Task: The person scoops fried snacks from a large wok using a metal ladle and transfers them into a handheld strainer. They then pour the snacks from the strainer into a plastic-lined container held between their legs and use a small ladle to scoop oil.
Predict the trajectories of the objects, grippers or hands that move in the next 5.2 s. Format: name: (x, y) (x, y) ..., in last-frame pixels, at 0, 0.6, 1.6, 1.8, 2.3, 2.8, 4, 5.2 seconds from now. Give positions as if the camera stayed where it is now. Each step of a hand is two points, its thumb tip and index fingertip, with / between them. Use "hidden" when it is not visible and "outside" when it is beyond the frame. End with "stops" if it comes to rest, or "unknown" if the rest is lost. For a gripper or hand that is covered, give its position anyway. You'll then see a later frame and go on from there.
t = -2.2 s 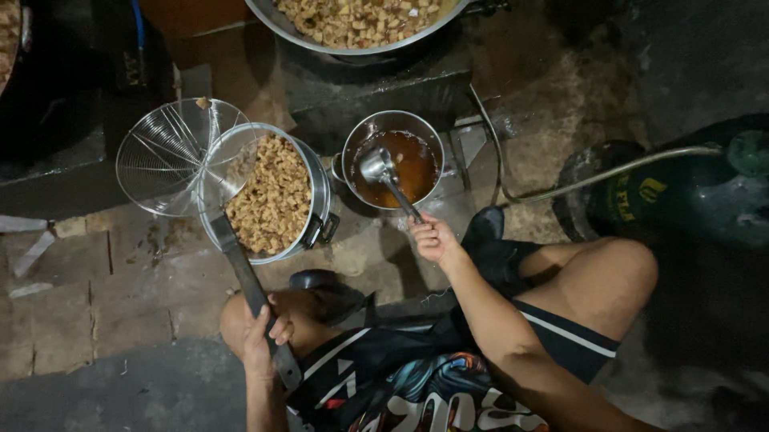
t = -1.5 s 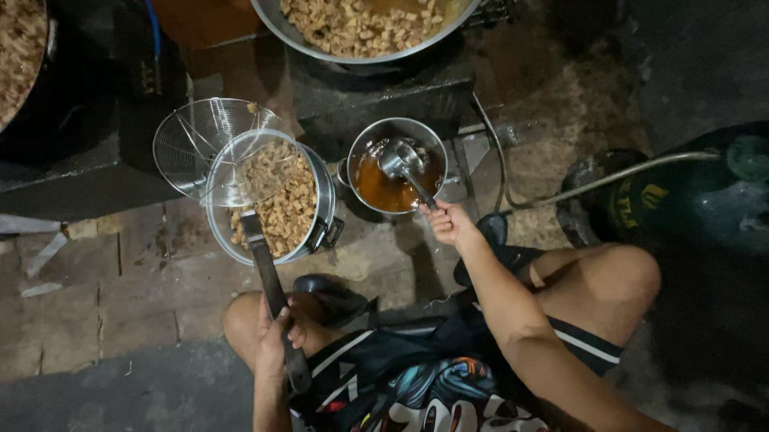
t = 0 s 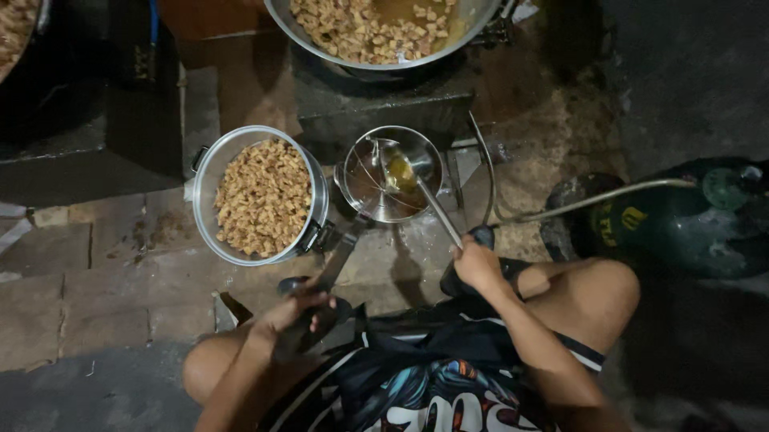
long-handled metal ladle: (407, 172) (424, 155) outside outside outside outside (352, 13) (403, 160)
wire strainer with dark handle: (382, 187) (381, 182) (381, 177) (381, 181) (374, 173) (377, 177) (379, 175) (379, 183)
left hand: (326, 297)/(334, 284) (292, 289)/(290, 279) (283, 293)/(278, 293) (282, 291)/(276, 292) (283, 288)/(276, 290) (289, 285)/(288, 273) (290, 274)/(279, 281) (300, 282)/(286, 265)
right hand: (455, 246)/(463, 242) (487, 256)/(470, 255) outside (405, 24)/outside (479, 10)/outside (443, 45)/(446, 40) (398, 64)/(399, 68) (453, 235)/(455, 234)

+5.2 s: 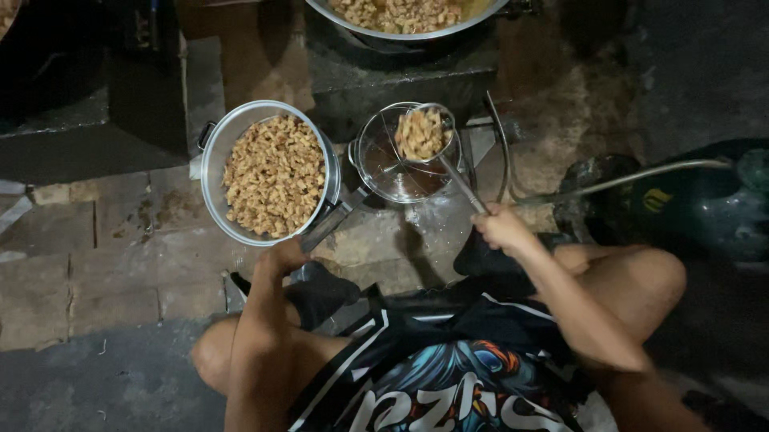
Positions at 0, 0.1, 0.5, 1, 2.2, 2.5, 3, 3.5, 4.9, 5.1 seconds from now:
long-handled metal ladle: (428, 139) (433, 148) (438, 126) (452, 136) outside outside outside (426, 1) (441, 117) (439, 127)
wire strainer with dark handle: (398, 162) (400, 162) (403, 159) (401, 164) (410, 159) (410, 161) (413, 162) (409, 161) (402, 158) (401, 157)
left hand: (315, 258)/(300, 240) (308, 257)/(299, 243) (308, 256)/(301, 241) (306, 262)/(299, 253) (312, 262)/(311, 253) (312, 259)/(310, 248) (314, 259)/(312, 241) (306, 254)/(304, 244) stops
right hand: (474, 218)/(475, 217) (470, 223)/(475, 222) (495, 226)/(495, 203) (518, 233)/(497, 231) (418, 36)/(423, 36) (404, 40)/(396, 36) (409, 24)/(410, 30) (511, 97)/(502, 98) (496, 217)/(500, 192) (491, 218)/(495, 206)

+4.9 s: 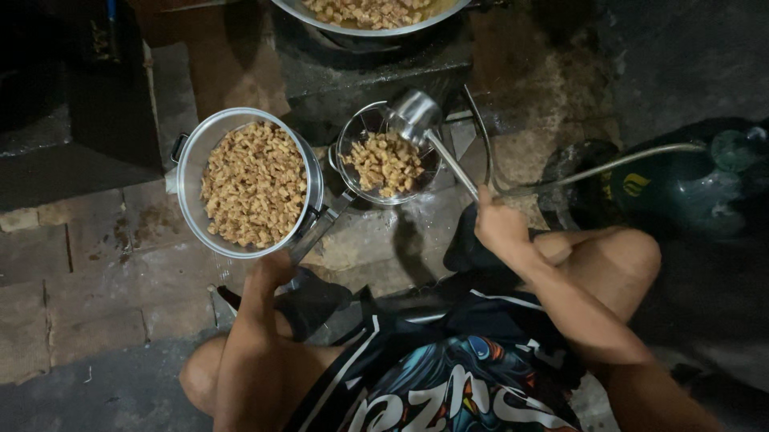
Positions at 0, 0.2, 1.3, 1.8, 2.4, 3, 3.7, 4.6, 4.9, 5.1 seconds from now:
long-handled metal ladle: (417, 119) (416, 128) outside outside outside outside (416, 115) (391, 118) (411, 114) (425, 120)
left hand: (290, 265)/(286, 259) (290, 266)/(288, 260) (306, 266)/(302, 260) (303, 267)/(300, 256) (299, 264)/(293, 252) (296, 254)/(291, 250) (294, 262)/(286, 249) (295, 266)/(287, 252) (292, 263)/(288, 254) (290, 257)/(288, 252)
right hand: (482, 215)/(484, 189) (478, 215)/(480, 203) (434, 1)/(441, 2) (357, 32)/(363, 39) (366, 15)/(371, 22) (487, 100)/(480, 99) (483, 190)/(484, 177) (481, 207)/(475, 183) (481, 204)/(484, 185) (494, 211)/(485, 215)

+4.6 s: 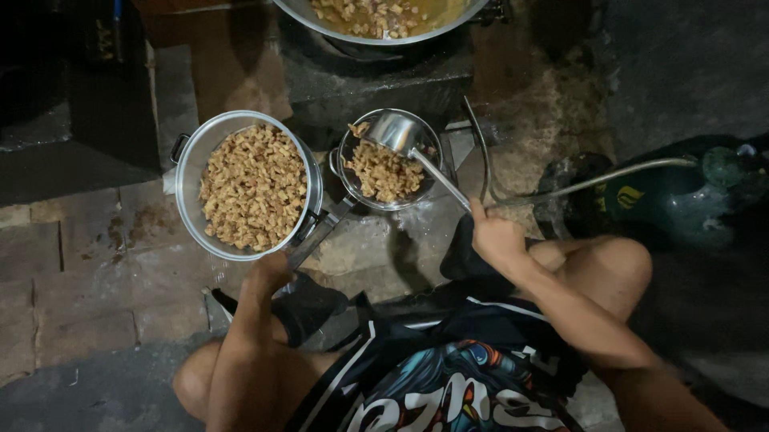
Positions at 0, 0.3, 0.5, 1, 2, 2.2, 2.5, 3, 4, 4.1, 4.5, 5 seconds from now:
long-handled metal ladle: (395, 136) (415, 132) (428, 138) outside outside outside outside outside (423, 127) (421, 124) (417, 123) (413, 135)
right hand: (483, 225)/(477, 201) (483, 222)/(485, 203) (496, 229)/(486, 233) (500, 64)/(492, 71) (356, 35)/(366, 39) (347, 31)/(350, 38) (353, 38)/(354, 37) (437, 64)/(436, 73) (472, 219)/(474, 198) (476, 218)/(477, 191) (482, 224)/(482, 198) (475, 229)/(477, 204)

